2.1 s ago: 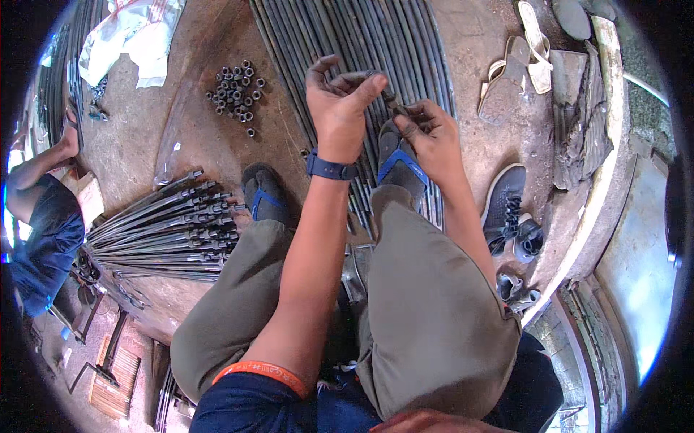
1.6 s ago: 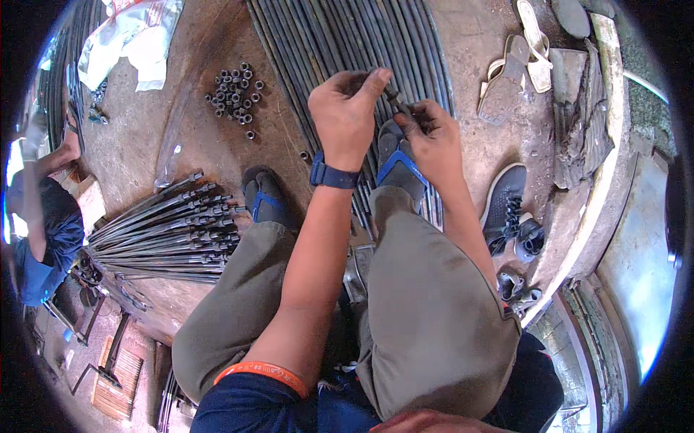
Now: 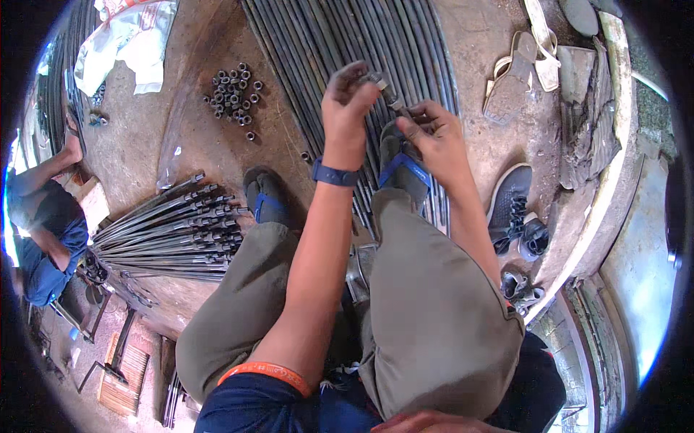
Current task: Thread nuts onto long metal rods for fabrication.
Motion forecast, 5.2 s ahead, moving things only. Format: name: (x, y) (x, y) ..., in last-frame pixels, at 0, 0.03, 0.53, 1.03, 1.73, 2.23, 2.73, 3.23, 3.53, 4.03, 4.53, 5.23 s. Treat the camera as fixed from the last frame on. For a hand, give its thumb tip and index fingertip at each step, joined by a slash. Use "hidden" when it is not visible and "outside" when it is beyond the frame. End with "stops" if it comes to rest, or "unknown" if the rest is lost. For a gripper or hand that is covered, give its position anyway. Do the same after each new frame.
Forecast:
steel hex nut: (376, 78) (377, 78) (380, 82) (382, 84) (387, 84) (382, 88) (384, 84) (383, 85) (387, 84) stops
left hand: (357, 82)/(353, 63) (366, 82)/(358, 64) (387, 87)/(384, 86) (386, 87)/(363, 58) (381, 85)/(385, 78) (386, 89)/(371, 84) (384, 86)/(358, 69) (383, 86)/(336, 65) (383, 85)/(341, 63) (390, 87)/(344, 65) (383, 88)/(345, 65) (380, 90)/(348, 60)

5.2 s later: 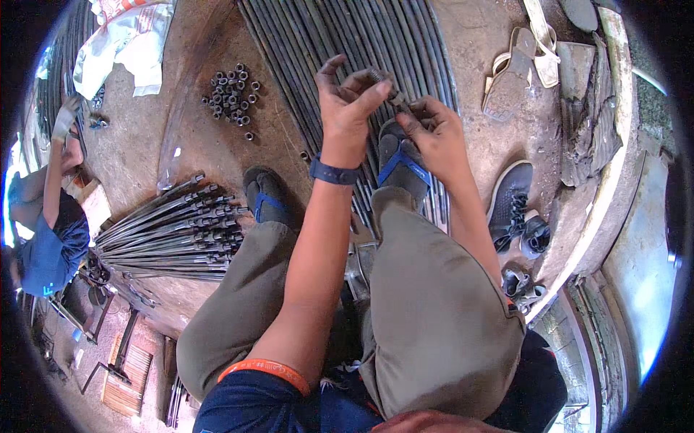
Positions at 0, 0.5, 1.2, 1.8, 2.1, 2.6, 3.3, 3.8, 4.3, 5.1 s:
left hand: (377, 87)/(344, 58) (371, 90)/(343, 64) (382, 86)/(346, 53) (387, 82)/(346, 56) (390, 85)/(348, 61) (391, 84)/(357, 71) (388, 84)/(350, 64) (387, 85)/(345, 69) (391, 84)/(357, 69) (398, 101)/(373, 68)

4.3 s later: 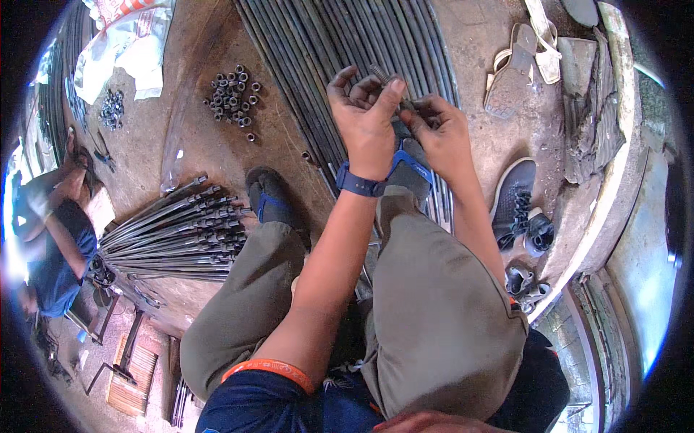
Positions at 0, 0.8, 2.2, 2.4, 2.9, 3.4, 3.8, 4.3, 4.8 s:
left hand: (391, 82)/(357, 68) (398, 100)/(373, 67) (384, 94)/(372, 70) (364, 92)/(365, 72) (388, 106)/(378, 76) (384, 109)/(371, 75) (380, 103)/(362, 72) (395, 103)/(370, 75) (393, 101)/(370, 76)

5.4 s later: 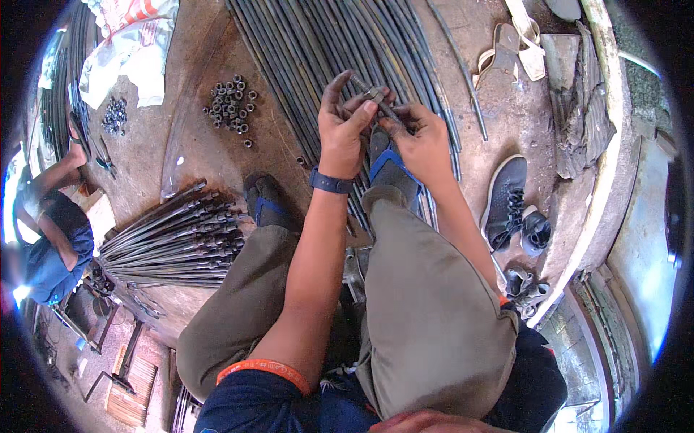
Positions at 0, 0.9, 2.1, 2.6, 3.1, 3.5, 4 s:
long threaded metal rod: (391, 114) (392, 111) (449, 191) (462, 221) (444, 206) (487, 165) outside
left hand: (375, 102)/(354, 80) (372, 98)/(358, 74) (364, 90)/(365, 81) (301, 61)/(318, 49) outside (140, 47)/(146, 44) (162, 86)/(173, 76)
right hand: (391, 123)/(394, 116) (388, 122)/(393, 114) (487, 231)/(511, 241) (492, 249)/(490, 252) (492, 249)/(488, 246) (568, 246)/(563, 231) unknown

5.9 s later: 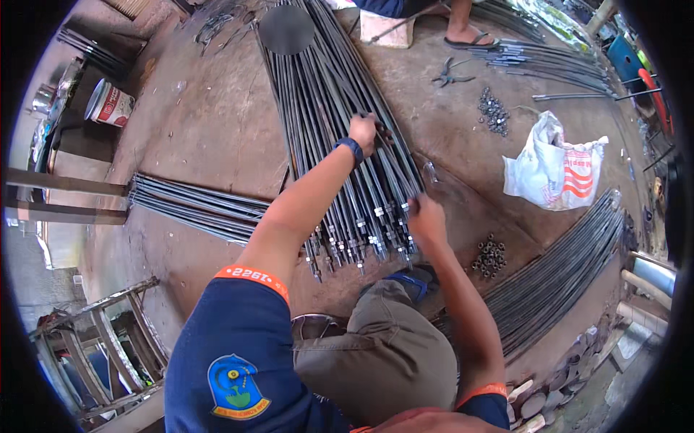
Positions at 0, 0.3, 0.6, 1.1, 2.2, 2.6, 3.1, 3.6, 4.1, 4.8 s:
long threaded metal rod: (380, 157) (312, 154) (317, 161) (357, 177) hidden hidden hidden hidden hidden hidden
long threaded metal rod: hidden hidden hidden hidden hidden hidden hidden (489, 335) (497, 349) (486, 357)
left hand: (369, 114)/(371, 116) (313, 116)/(315, 118) (298, 98)/(299, 101) (371, 228)/(383, 224) (420, 269)/(437, 267) (528, 378)/(540, 366) (452, 335)/(458, 329) (495, 335)/(488, 325) (499, 355)/(492, 355) (499, 354)/(493, 353)
right hand: (415, 204)/(418, 208) (370, 215)/(369, 214) (368, 240)/(369, 239) (404, 260)/(407, 253) (437, 349)/(439, 350) (436, 337)/(439, 340) (458, 362)/(465, 364) (463, 353)/(465, 348) (491, 358)/(489, 352) (471, 369)/(467, 366)

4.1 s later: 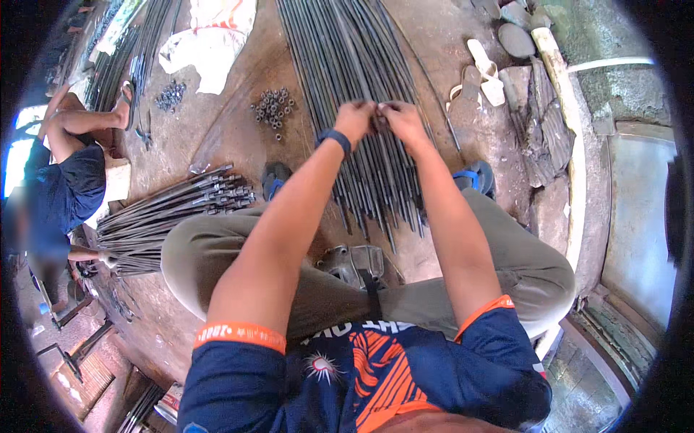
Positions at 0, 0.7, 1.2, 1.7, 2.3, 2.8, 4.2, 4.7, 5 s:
long threaded metal rod: (371, 100) (376, 116) (366, 55) (392, 33) (371, 65) (381, 108) (345, 126) (349, 130) (355, 125)
steel hex nut: hidden hidden hidden hidden hidden hidden (272, 87) (279, 83) (284, 78)
left hand: (374, 99)/(378, 107) (375, 99)/(378, 105) (356, 33)/(366, 43) (373, 19)/(381, 24) (303, 42)/(321, 31) (360, 84)/(363, 84) (267, 86)/(271, 83) (274, 81)/(281, 80) (280, 79)/(283, 79)
right hand: (385, 107)/(382, 108) (384, 138)/(386, 140) (387, 102)/(391, 104) (406, 52)/(429, 56) (536, 181)/(547, 188) (449, 180)/(458, 188) (361, 141)/(362, 137) (366, 144)/(368, 140) (370, 140)/(372, 136)

